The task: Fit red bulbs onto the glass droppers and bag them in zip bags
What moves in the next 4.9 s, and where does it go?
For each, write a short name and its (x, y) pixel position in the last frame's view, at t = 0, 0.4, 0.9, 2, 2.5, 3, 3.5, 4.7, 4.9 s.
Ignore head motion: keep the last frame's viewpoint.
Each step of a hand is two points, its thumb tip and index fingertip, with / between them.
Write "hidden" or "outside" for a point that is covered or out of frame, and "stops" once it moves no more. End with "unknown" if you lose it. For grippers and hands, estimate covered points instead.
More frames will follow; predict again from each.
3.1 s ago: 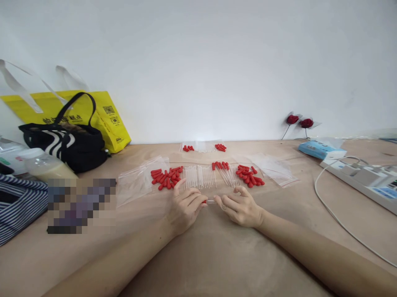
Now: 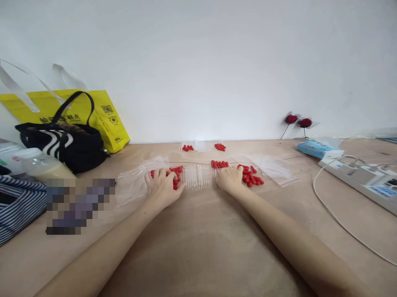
red rubber bulb: hidden hidden hidden (202, 195) (204, 196) (206, 201) (204, 201) (218, 168) (233, 165)
clear glass dropper tube: hidden (220, 186) (212, 198) (214, 194) (212, 196) (212, 202) (212, 201) hidden hidden
left hand: (185, 183)/(176, 181) (180, 181)/(180, 180) (183, 178)/(183, 179) (203, 196)/(204, 197) (206, 197)/(208, 195) (207, 200)/(210, 204) (209, 203)/(210, 202) (195, 193)/(196, 188) (195, 194)/(196, 190)
right hand: (222, 176)/(222, 179) (225, 189)/(228, 190) (219, 201)/(224, 199) (224, 197)/(217, 196) (221, 200)/(215, 199) (225, 203)/(215, 202) (219, 200)/(213, 201) (220, 172)/(220, 173) (231, 167)/(230, 169)

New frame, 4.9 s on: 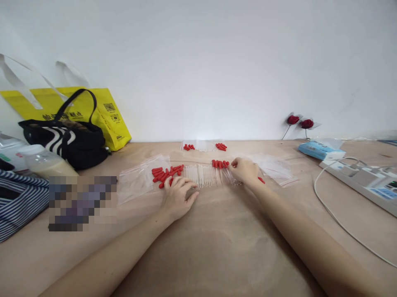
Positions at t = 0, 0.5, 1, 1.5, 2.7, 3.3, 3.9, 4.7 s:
red rubber bulb: hidden hidden (176, 188) (178, 185) (198, 195) (198, 195) (203, 202) (201, 202)
left hand: (196, 192)/(197, 189) (196, 193)/(196, 192) (183, 194)/(180, 184) (180, 186)/(179, 187) (199, 197)/(201, 197) (201, 196)/(203, 196) (204, 204)/(206, 206) (205, 203)/(205, 203)
right hand: (232, 167)/(231, 168) (234, 173)/(229, 172) (229, 173)/(230, 174) (231, 171)/(234, 175) (225, 198)/(223, 201) (222, 204)/(214, 201) (228, 203)/(217, 201) (222, 200)/(217, 200)

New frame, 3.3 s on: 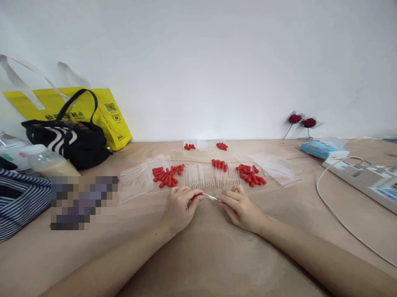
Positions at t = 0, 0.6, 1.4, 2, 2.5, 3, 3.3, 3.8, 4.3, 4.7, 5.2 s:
red rubber bulb: (198, 195) (203, 202) (201, 202) (225, 166) (233, 166) (230, 169) hidden hidden hidden hidden hidden
clear glass dropper tube: hidden hidden hidden hidden hidden hidden hidden hidden hidden (230, 179) (224, 189)
left hand: (201, 196)/(204, 196) (204, 203)/(206, 206) (205, 203)/(205, 203) (199, 199)/(200, 187) (200, 201)/(201, 194) (200, 201)/(200, 199) (199, 199)/(200, 197) (177, 180)/(179, 181) (178, 185)/(178, 184) (176, 188)/(178, 183) (180, 185)/(179, 187)
right hand: (223, 204)/(214, 201) (229, 202)/(217, 201) (222, 200)/(217, 200) (225, 170)/(225, 166) (229, 169)/(228, 170) (228, 174)/(227, 176) stops

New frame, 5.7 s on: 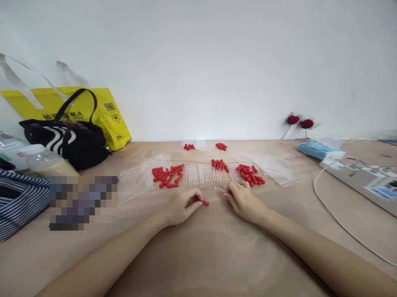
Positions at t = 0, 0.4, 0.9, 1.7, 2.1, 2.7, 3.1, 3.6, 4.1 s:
red rubber bulb: (204, 202) (205, 201) (205, 196) (207, 203) (204, 201) (203, 203) (202, 203) (226, 175) (229, 173)
clear glass dropper tube: (220, 190) (214, 196) (213, 196) (212, 203) (211, 200) (212, 202) (212, 203) (233, 184) hidden
left hand: (201, 202)/(203, 202) (205, 202)/(207, 202) (205, 198)/(209, 195) (207, 203)/(212, 205) (207, 203)/(209, 202) (207, 204)/(207, 205) (204, 204)/(205, 204) (201, 201)/(204, 190) (220, 197)/(219, 186)
right hand: (227, 193)/(228, 197) (224, 200)/(215, 196) (224, 201)/(214, 197) (222, 205)/(214, 204) (221, 202)/(213, 198) (219, 203)/(217, 203) (219, 203)/(216, 202) (235, 186)/(232, 182) (229, 179)/(228, 175)

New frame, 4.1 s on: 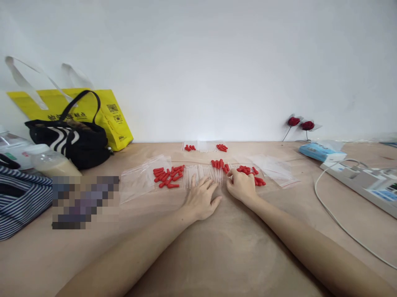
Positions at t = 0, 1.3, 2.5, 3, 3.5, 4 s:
red rubber bulb: hidden hidden hidden (238, 162) (223, 187) (217, 190)
left hand: (220, 198)/(220, 187) (224, 187)/(217, 175) (199, 190)/(206, 190) (200, 192)/(206, 192) (201, 192)/(206, 191) (204, 193)/(207, 193)
right hand: (230, 180)/(229, 176) (230, 172)/(231, 173) (240, 166)/(239, 164) (238, 164)/(235, 162) (223, 189)/(226, 187) (219, 192)/(213, 189)

